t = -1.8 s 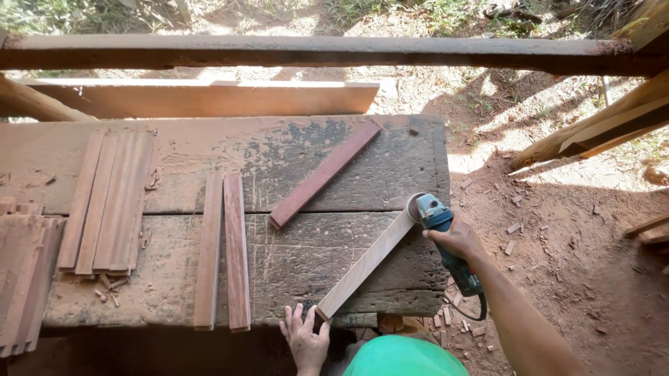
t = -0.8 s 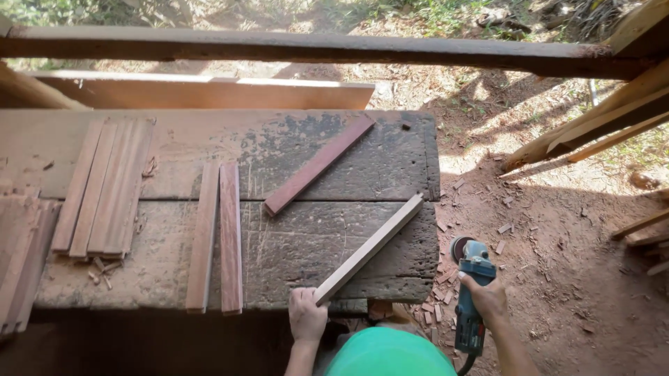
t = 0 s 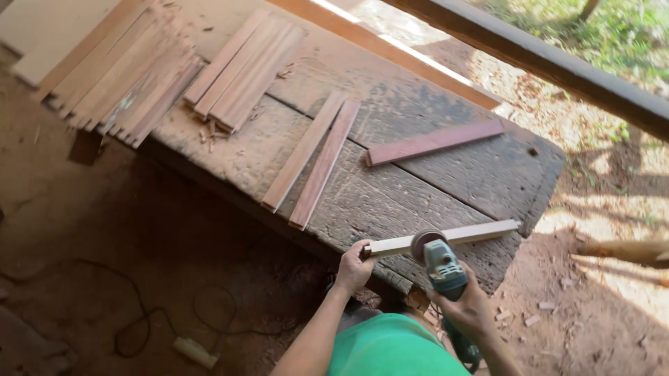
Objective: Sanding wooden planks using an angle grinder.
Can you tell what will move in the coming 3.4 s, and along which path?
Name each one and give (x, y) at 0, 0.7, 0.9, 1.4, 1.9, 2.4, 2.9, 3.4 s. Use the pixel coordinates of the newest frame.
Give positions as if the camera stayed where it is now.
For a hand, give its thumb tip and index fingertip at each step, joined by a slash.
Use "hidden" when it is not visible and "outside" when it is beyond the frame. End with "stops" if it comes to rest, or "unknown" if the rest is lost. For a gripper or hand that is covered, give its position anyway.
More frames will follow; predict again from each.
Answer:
blue angle grinder: (450, 292) (408, 278) (412, 277) (506, 274) (553, 284) (433, 285) (410, 287) (462, 283)
pale wooden plank: (441, 239) (422, 234) (425, 232) (441, 229) (441, 227) (436, 228) (431, 231) (437, 229)
left hand: (379, 258)/(373, 243) (364, 255)/(366, 236) (364, 254)/(366, 236) (374, 251)/(373, 232) (375, 250)/(367, 228) (365, 241)/(373, 241) stops
right hand: (430, 298)/(453, 263) (392, 287)/(405, 251) (394, 285)/(409, 249) (485, 268)/(497, 250) (543, 268)/(553, 266) (415, 294)/(425, 259) (398, 296)/(407, 260) (447, 285)/(457, 259)

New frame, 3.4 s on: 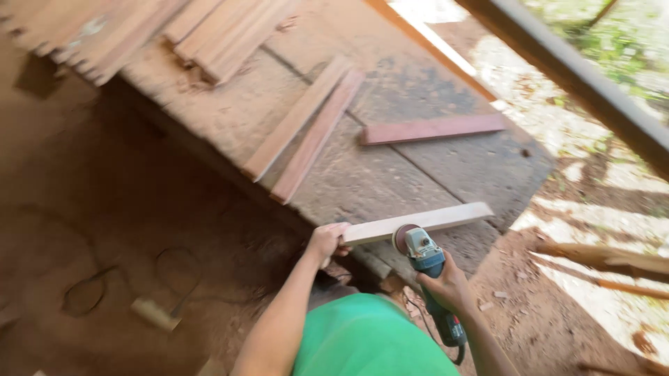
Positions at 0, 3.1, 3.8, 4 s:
blue angle grinder: (433, 278) hidden (520, 292) (527, 283)
pale wooden plank: (417, 222) (283, 110) stops
reddish wooden plank: (434, 128) (429, 189) (428, 226) (430, 224)
left hand: (342, 227)/(350, 229) (372, 216)/(381, 192) (363, 242)/(378, 228) (362, 244)/(379, 231)

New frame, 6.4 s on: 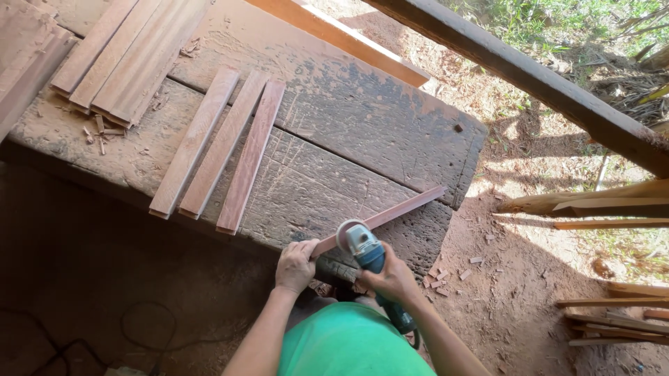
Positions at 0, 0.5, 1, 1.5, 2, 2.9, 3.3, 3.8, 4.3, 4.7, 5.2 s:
blue angle grinder: (375, 272) (443, 245) (487, 230) (461, 228) (427, 239) (367, 271) (344, 284) (334, 289) (346, 285) (358, 276) (333, 285)
reddish wooden plank: (378, 219) (379, 221) (382, 216) (379, 220) (377, 222) (369, 225) (365, 226) stops
left hand: (316, 256)/(319, 241) (322, 253)/(320, 244) (319, 256)/(311, 232) (321, 255)/(314, 243) (317, 259)/(312, 247) (313, 263)/(308, 251) stops
right hand: (354, 275)/(370, 245) (418, 240)/(435, 231) (477, 215)/(488, 213) (437, 219)/(453, 219) (401, 235)/(420, 230) (340, 276)/(362, 256) (320, 295)/(341, 263) (307, 298)/(329, 263) (317, 293)/(340, 264) (327, 282)/(352, 265) (310, 295)/(330, 259)

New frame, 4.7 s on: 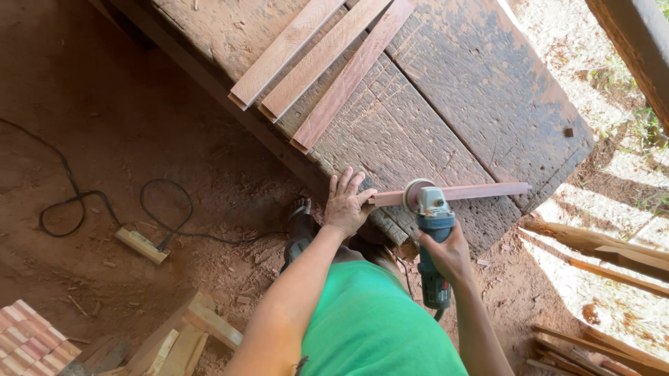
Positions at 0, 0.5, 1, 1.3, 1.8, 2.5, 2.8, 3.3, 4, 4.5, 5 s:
blue angle grinder: (435, 240) (406, 238) (453, 240) (441, 239) (461, 242) (495, 246) (486, 245) (446, 246) (517, 286) (491, 286) (506, 261)
reddish wooden plank: (450, 193) (449, 190) (451, 192) (455, 190) (451, 193) (454, 197) (461, 197) (463, 197) (458, 190) (467, 190) (447, 191)
left hand: (377, 207)/(374, 192) (374, 204)/(372, 190) (376, 205)/(374, 189) (377, 203)/(376, 189) (374, 202)/(377, 189) (385, 208)/(394, 191) (390, 207)/(399, 193) (390, 205)/(401, 194) (393, 200)/(397, 177) (409, 205)/(414, 193) (382, 201)/(397, 182)
right hand: (402, 233)/(427, 226) (382, 238)/(409, 211) (422, 229)/(445, 225) (412, 234)/(435, 220) (437, 228)/(458, 217) (479, 227)/(496, 224) (473, 229)/(494, 221) (434, 236)/(455, 220) (519, 270)/(524, 272) (492, 272)/(500, 274) (504, 247)/(513, 246)

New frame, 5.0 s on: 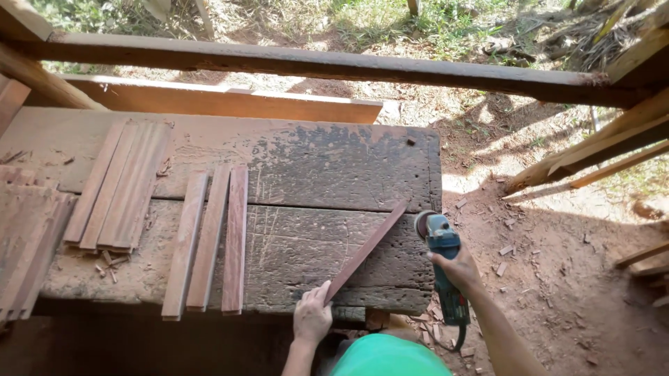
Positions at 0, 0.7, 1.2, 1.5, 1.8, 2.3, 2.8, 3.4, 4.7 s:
blue angle grinder: (445, 264) (426, 245) (383, 289) (372, 300) (399, 274) (432, 245) (445, 236) (413, 257) (422, 244)
left hand: (329, 304)/(326, 281) (321, 305)/(321, 283) (321, 306)/(316, 283) (311, 309)/(317, 285) (310, 309)/(316, 285) (310, 309)/(314, 287) (311, 307)/(315, 285) (311, 310)/(315, 287) (318, 293)/(325, 275)
right hand: (429, 258)/(442, 246) (408, 243)/(416, 226) (361, 298)/(371, 264) (355, 309)/(361, 274) (375, 281)/(386, 251) (404, 248)/(419, 231) (416, 233)/(434, 226) (389, 263)/(400, 237) (396, 251)/(413, 238)

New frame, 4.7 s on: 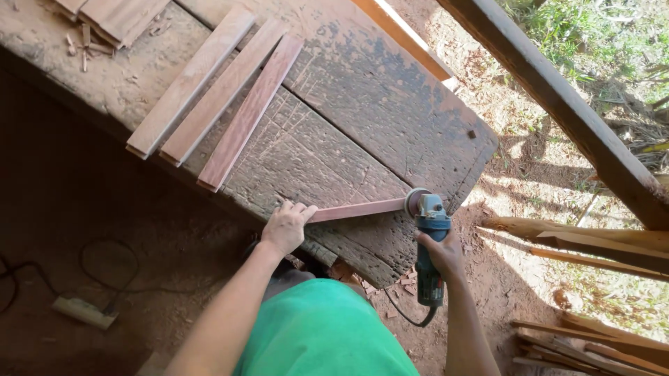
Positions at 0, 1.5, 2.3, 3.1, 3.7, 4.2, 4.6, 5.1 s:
blue angle grinder: (431, 244) (345, 256) (289, 264) (358, 251) (310, 255) (288, 261) (323, 258) (305, 258)
reddish wooden plank: (376, 207) (346, 212) (339, 210) (341, 210) (342, 206) stops
left hand: (300, 221)/(315, 209) (278, 233)/(276, 219) stops
right hand: (404, 235)/(424, 233) (314, 252)/(342, 245) (258, 270)/(291, 243) (337, 236)/(358, 238) (278, 257)/(310, 242) (258, 268)/(294, 238) (292, 256)/(323, 239) (275, 261)/(309, 238)

